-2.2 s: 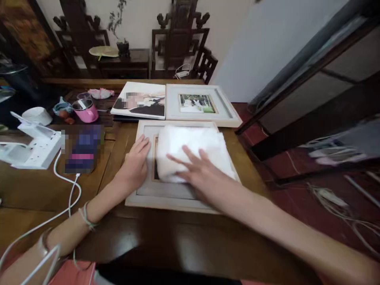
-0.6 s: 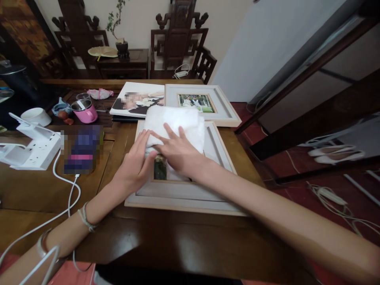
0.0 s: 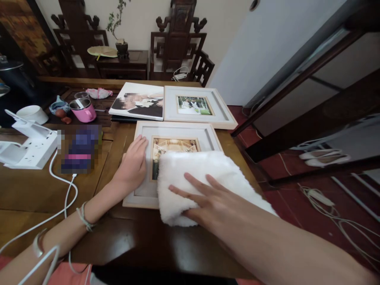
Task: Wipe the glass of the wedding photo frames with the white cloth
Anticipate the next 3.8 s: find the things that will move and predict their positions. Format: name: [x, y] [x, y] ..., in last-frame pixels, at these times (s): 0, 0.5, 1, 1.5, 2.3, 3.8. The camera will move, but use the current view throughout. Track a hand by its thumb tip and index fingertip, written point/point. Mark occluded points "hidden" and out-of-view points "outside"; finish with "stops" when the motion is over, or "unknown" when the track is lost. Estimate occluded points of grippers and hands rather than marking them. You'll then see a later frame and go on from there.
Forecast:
white fluffy cloth: [205, 187] [214, 188] [190, 186] [262, 184] [262, 196] [255, 191]
right hand: [192, 220]/[176, 219] [211, 220]/[191, 223] [183, 215]/[173, 224] [260, 216]/[226, 212] [256, 225]/[223, 219] [263, 225]/[223, 214]

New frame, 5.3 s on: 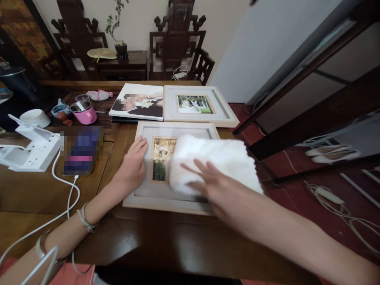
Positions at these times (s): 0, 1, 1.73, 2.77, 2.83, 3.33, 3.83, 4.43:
white fluffy cloth: [214, 165] [197, 198] [181, 172] [277, 202] [278, 200] [239, 137] [217, 132] [194, 126]
left hand: [139, 158]/[152, 143] [142, 158]/[151, 144] [148, 148]/[150, 137] [140, 160]/[154, 145] stops
right hand: [211, 197]/[182, 187] [218, 235]/[164, 229] [190, 207]/[157, 202] [258, 236]/[223, 230] [264, 234]/[228, 226] [240, 161]/[211, 159] unknown

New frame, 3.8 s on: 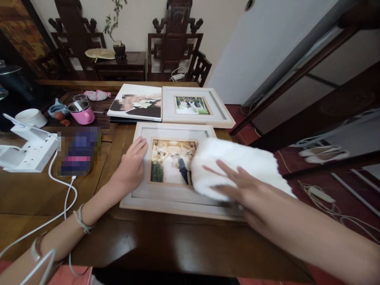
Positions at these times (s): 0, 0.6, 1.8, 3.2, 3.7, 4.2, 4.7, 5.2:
white fluffy cloth: [214, 133] [191, 127] [252, 215] [221, 195] [227, 173] [193, 188] [205, 199] [231, 155]

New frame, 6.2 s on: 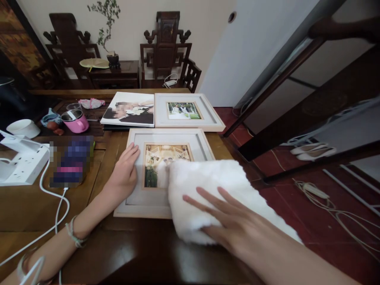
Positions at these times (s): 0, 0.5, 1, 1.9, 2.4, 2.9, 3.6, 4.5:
white fluffy cloth: [221, 200] [211, 150] [205, 162] [199, 141] [202, 195] [191, 146] [179, 136] [168, 176]
left hand: [131, 163]/[143, 149] [132, 163]/[144, 150] [132, 164]/[144, 150] [132, 164]/[144, 149] [132, 163]/[142, 150] [133, 163]/[143, 150] [133, 163]/[142, 151] [133, 154]/[137, 143]
right hand: [214, 224]/[193, 226] [208, 174]/[188, 168] [212, 186]/[183, 177] [197, 165]/[175, 153] [211, 229]/[175, 222] [193, 170]/[169, 163] [181, 159]/[157, 153] [161, 207]/[146, 202]

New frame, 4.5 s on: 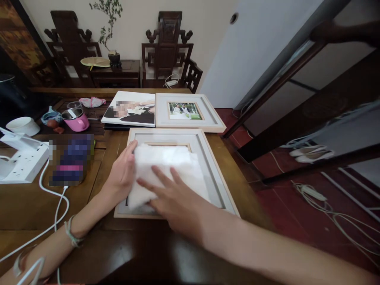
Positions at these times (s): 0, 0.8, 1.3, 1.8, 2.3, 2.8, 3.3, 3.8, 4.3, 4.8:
white fluffy cloth: [169, 176] [210, 198] [176, 197] [243, 176] [173, 122] [219, 132] [249, 188] [232, 162] [190, 144] [178, 190]
left hand: [134, 154]/[138, 142] [132, 165]/[143, 148] [132, 163]/[142, 149] [132, 165]/[145, 151] [133, 164]/[145, 151] [132, 163]/[144, 149] [133, 164]/[143, 151] [133, 164]/[145, 150] [144, 160]/[145, 143] [138, 156]/[140, 142]
right hand: [161, 207]/[146, 202] [204, 229]/[184, 235] [162, 241]/[156, 235] [249, 204]/[215, 200] [171, 141]/[152, 135] [216, 147]/[195, 148] [254, 223]/[218, 215] [229, 189]/[203, 181] [181, 163]/[158, 150] [172, 233]/[158, 222]

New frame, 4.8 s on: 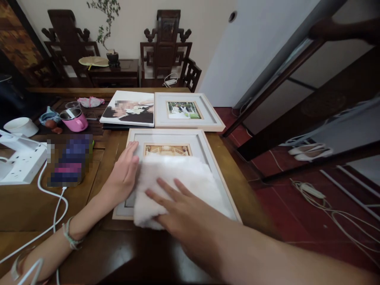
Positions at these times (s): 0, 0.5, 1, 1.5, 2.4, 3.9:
white fluffy cloth: [177, 190] [169, 166] [171, 166] [199, 206] [208, 148] [243, 203]
framed wedding photo with golden arch: [169, 170] [169, 170] [169, 170] [169, 170] [169, 170] [133, 145]
left hand: [137, 156]/[139, 142] [137, 156]/[138, 142] [137, 155]/[136, 142] [132, 164]/[138, 144] [141, 163]/[146, 152] [78, 148]/[81, 145]
right hand: [171, 233]/[157, 222] [159, 198]/[145, 192] [162, 197]/[149, 192] [175, 250]/[170, 246] [207, 168]/[182, 157] [257, 235]/[242, 247]

